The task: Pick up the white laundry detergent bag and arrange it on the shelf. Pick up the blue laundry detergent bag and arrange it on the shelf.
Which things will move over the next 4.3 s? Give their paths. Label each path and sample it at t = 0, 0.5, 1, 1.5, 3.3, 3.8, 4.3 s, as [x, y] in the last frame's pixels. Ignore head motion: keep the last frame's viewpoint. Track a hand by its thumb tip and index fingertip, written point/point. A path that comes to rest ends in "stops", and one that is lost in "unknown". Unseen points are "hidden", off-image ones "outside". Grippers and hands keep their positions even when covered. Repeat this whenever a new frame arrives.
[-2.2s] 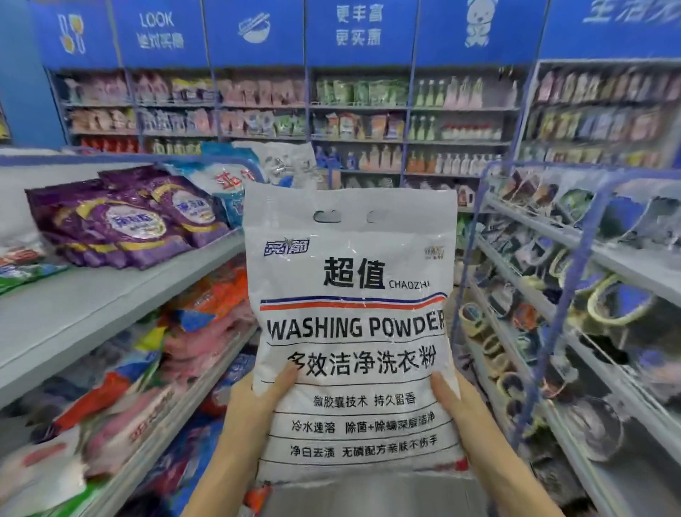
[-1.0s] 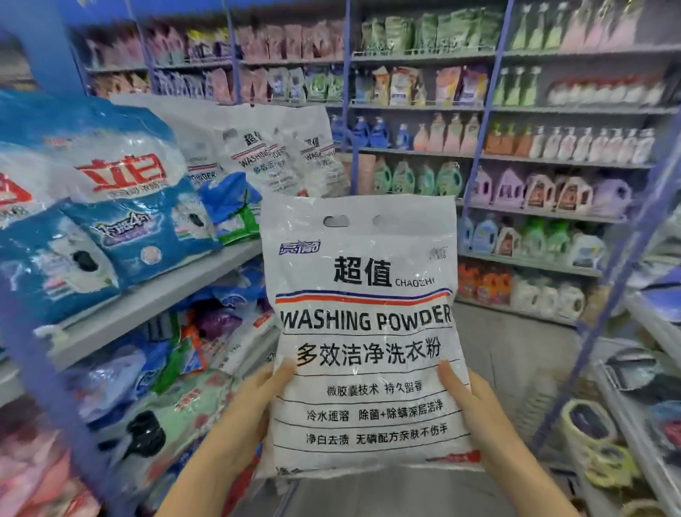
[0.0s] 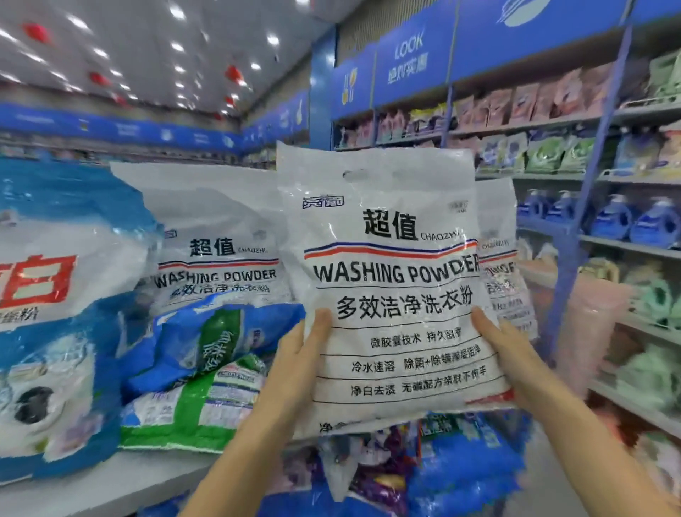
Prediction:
white washing powder bag: [396, 290] [375, 281] [383, 283] [410, 285] [353, 299] hidden hidden
blue Diao detergent bag: [208, 339] [208, 339] [208, 339] [236, 330] outside hidden hidden
left hand: [325, 307]/[338, 309] [316, 307]/[315, 312] [317, 316]/[313, 317] [228, 337]/[172, 291] unknown
right hand: [467, 313]/[451, 308] [420, 303]/[422, 278] [425, 301]/[425, 288] [357, 317]/[337, 303] [110, 278]/[127, 328] unknown

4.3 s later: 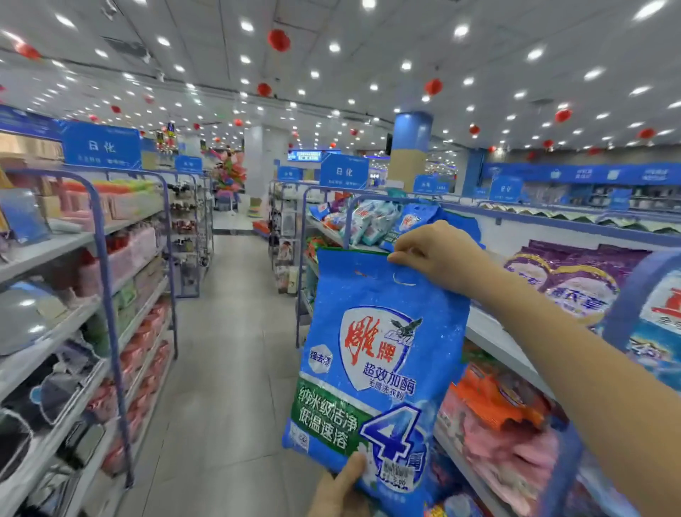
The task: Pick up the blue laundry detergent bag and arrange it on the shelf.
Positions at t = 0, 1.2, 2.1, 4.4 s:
blue Diao detergent bag: [378, 373] [375, 229] [395, 219] hidden
left hand: [378, 432]/[371, 437] [346, 253]/[349, 250] [385, 220]/[388, 225] [421, 369]/[420, 387]
right hand: [386, 249]/[395, 256] [386, 224]/[383, 228] [406, 217]/[405, 219] outside

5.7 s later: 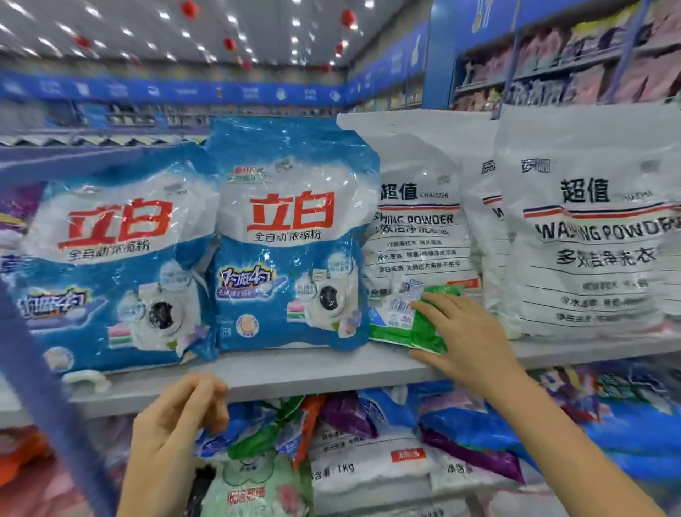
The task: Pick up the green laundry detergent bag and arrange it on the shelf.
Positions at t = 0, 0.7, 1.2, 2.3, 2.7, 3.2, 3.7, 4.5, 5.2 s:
green and white Ariel detergent bag: [410, 318] [485, 262] [457, 287] [411, 326] [396, 304] [272, 323] outside outside outside
left hand: [209, 378]/[227, 393] [291, 365]/[303, 381] [394, 301]/[428, 303] [402, 278]/[361, 273] [357, 273]/[341, 264] [133, 308]/[99, 299] outside outside outside
right hand: [410, 362]/[414, 310] [526, 229]/[508, 240] [538, 263]/[521, 248] [501, 229]/[491, 238] [452, 186]/[448, 206] [282, 193]/[284, 213] outside outside outside

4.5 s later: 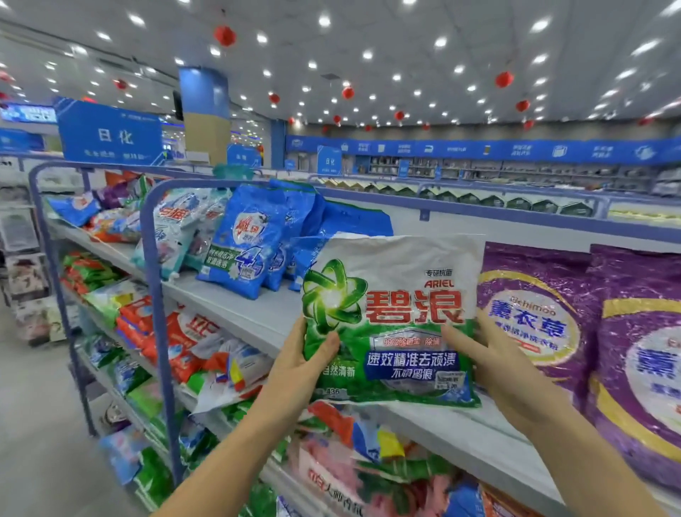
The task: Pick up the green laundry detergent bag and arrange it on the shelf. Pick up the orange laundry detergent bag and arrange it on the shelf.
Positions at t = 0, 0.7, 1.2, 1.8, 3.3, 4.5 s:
green and white Ariel detergent bag: [392, 320] [427, 273] [431, 287] [376, 261] hidden hidden
left hand: [349, 338]/[336, 309] [397, 263]/[395, 268] [399, 277]/[395, 280] [326, 249]/[335, 245] outside [84, 200]/[77, 204]
right hand: [444, 326]/[437, 299] [454, 278]/[454, 278] [457, 297]/[464, 291] [413, 241]/[401, 227] [105, 224]/[93, 228] [115, 244]/[117, 220]

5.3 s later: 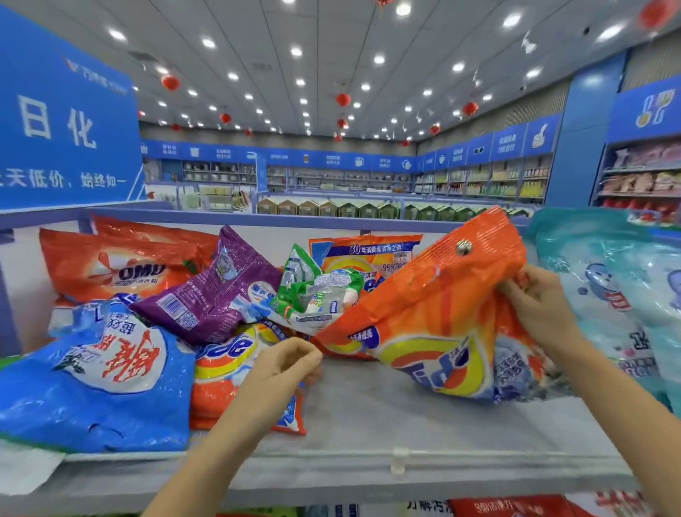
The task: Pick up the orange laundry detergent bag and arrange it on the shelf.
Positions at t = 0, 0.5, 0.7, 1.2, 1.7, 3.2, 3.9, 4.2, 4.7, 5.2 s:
large orange Tide detergent bag: [447, 314] [453, 291] [442, 288] [432, 296] [328, 233] [403, 289] [394, 286] [395, 284] [404, 285] [380, 244]
second green and white Ariel detergent bag: [317, 293] [317, 293] [317, 293] [317, 293] [339, 368] [535, 338] [535, 338] [535, 338] [535, 338] [554, 351]
left hand: [319, 353]/[324, 364] [417, 297]/[387, 273] [404, 280]/[367, 261] [379, 262]/[369, 274] [268, 190]/[255, 214] [349, 261]/[342, 279] [317, 222]/[324, 229] [311, 221]/[319, 231] [314, 220]/[322, 220] [309, 287]/[310, 283]
right hand: [489, 267]/[501, 293] [532, 232]/[507, 242] [505, 226]/[494, 221] [506, 266]/[480, 269] [357, 408]/[340, 338] [431, 270]/[435, 276] [438, 230]/[435, 233] [433, 222]/[437, 226] [466, 226]/[459, 224] [481, 364]/[493, 333]

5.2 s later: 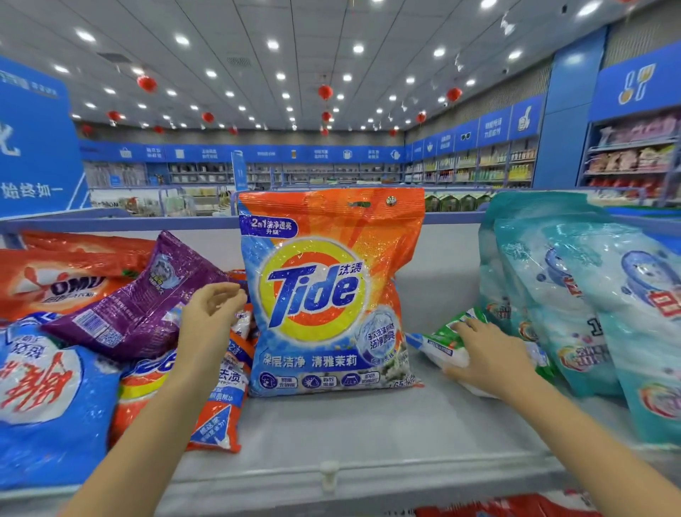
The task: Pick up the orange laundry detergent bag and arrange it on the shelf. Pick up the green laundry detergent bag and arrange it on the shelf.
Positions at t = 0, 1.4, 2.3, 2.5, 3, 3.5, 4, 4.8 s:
second green and white Ariel detergent bag: [479, 352] [62, 503] outside hidden outside hidden hidden outside
left hand: [245, 292]/[244, 288] [274, 376]/[286, 335] [249, 345]/[288, 359] [286, 472]/[320, 387] outside/[535, 494] outside unknown
right hand: [438, 361]/[452, 327] [394, 308]/[389, 319] [361, 253]/[366, 285] [363, 231]/[374, 261] [608, 316]/[633, 347] outside unknown

